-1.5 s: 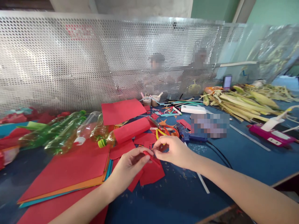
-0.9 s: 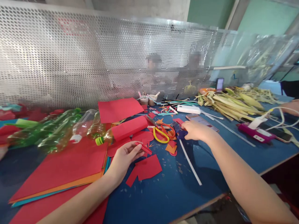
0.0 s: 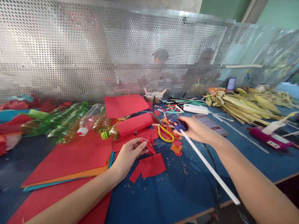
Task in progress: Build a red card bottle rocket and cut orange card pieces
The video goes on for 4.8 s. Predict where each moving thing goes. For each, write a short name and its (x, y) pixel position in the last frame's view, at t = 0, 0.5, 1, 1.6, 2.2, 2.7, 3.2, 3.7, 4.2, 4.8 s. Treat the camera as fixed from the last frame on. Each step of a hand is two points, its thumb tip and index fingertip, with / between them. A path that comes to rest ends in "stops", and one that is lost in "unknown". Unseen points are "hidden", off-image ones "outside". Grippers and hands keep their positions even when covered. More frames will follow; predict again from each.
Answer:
blue hot glue gun: (178, 124) (181, 129) (183, 133) (181, 132) (183, 132) (185, 128) (186, 127) (184, 128) (177, 129) (175, 127)
small orange card scrap: hidden hidden hidden hidden hidden (178, 117) (181, 117) (177, 114) (181, 107) hidden
right hand: (177, 131)/(175, 128) (185, 138)/(182, 132) (179, 124)/(178, 125) (170, 129)/(173, 132) (177, 124)/(175, 129) (181, 118)/(179, 118) (184, 118)/(184, 116) (180, 115)/(181, 114) (182, 109)/(181, 109) (179, 138)/(180, 134)

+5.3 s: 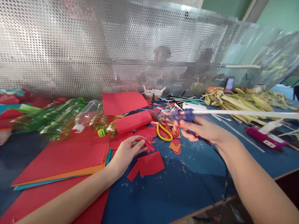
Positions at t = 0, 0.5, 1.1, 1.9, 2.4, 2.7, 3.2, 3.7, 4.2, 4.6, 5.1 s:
blue hot glue gun: (183, 117) (170, 135) (168, 137) (168, 140) (168, 140) (168, 142) (167, 140) (170, 142) (171, 143) (176, 142) (186, 125)
right hand: (178, 124)/(178, 130) (166, 144)/(173, 153) (163, 146)/(180, 157) (164, 150)/(176, 158) (164, 151)/(171, 156) (165, 153)/(173, 156) (163, 151)/(170, 155) (167, 153)/(169, 153) (170, 153)/(174, 155) (175, 153)/(181, 156) (189, 133)/(185, 123)

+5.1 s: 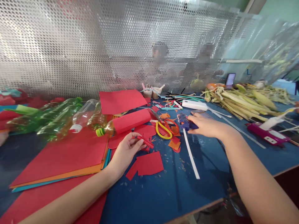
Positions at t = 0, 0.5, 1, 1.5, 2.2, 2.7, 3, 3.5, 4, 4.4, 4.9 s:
thin rolled red card tube: (147, 142) (146, 140) (149, 141) (150, 141) (155, 145) (154, 137) (157, 138) (156, 139) (153, 136) stops
blue hot glue gun: (185, 123) (185, 129) (187, 127) stops
left hand: (145, 139)/(141, 139) (145, 138)/(140, 137) (145, 141)/(141, 140) (147, 144)/(143, 144) (146, 153)/(146, 151) (140, 144)/(142, 143) (139, 147)/(150, 142) (138, 148)/(149, 146) (139, 144)/(139, 140) (140, 142)/(143, 139) (143, 144)/(146, 140)
right hand: (188, 131)/(185, 120) (182, 125)/(188, 125) (152, 150)/(153, 142) (156, 143)/(156, 142) (155, 148)/(153, 149) (158, 139)/(159, 135) (157, 140)/(153, 139) (158, 138)/(157, 137) (160, 137)/(159, 135) (160, 133)/(158, 133) (159, 133)/(156, 132)

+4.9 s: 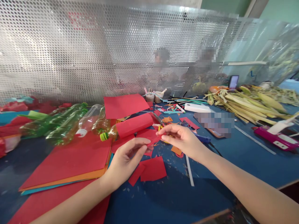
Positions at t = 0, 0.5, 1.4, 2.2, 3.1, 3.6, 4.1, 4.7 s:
thin rolled red card tube: (154, 141) (152, 144) (154, 146) (166, 131) hidden hidden hidden hidden
red card square: (153, 169) (153, 169) (153, 169) (153, 166) (146, 140) stops
left hand: (145, 148)/(149, 145) (148, 146)/(147, 146) (151, 148)/(150, 145) (150, 159)/(148, 160) (149, 144)/(150, 139) (154, 150)/(154, 139) (155, 152)/(152, 139) (155, 152)/(152, 144)
right hand: (162, 138)/(158, 137) (158, 145)/(155, 142) (157, 146)/(157, 147) (166, 135)/(164, 135) (157, 149)/(156, 149) (157, 147)/(160, 144) (157, 149)/(159, 146) (158, 148)/(157, 149)

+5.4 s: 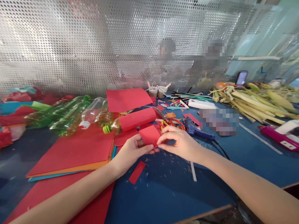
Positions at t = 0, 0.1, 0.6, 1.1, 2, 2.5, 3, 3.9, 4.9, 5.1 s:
left hand: (157, 146)/(156, 138) (158, 147)/(157, 140) (158, 146)/(157, 145) (159, 148)/(159, 143) (159, 147)/(159, 145) stops
right hand: (160, 145)/(158, 148) (160, 145)/(159, 148) (160, 145)/(158, 147) (159, 145)/(158, 147) (160, 144)/(159, 144) (159, 144)/(160, 142) (158, 145)/(157, 145) (158, 145)/(157, 146) (159, 142)/(159, 142) (159, 143)/(161, 143)

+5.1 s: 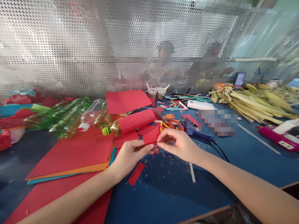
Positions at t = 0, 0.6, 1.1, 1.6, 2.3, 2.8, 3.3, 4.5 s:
left hand: (157, 146)/(156, 148) (156, 144)/(157, 150) (155, 143)/(159, 149) (156, 144)/(155, 149) (153, 142)/(155, 148) (153, 142)/(153, 145) (148, 136)/(151, 146) (152, 143)/(153, 146)

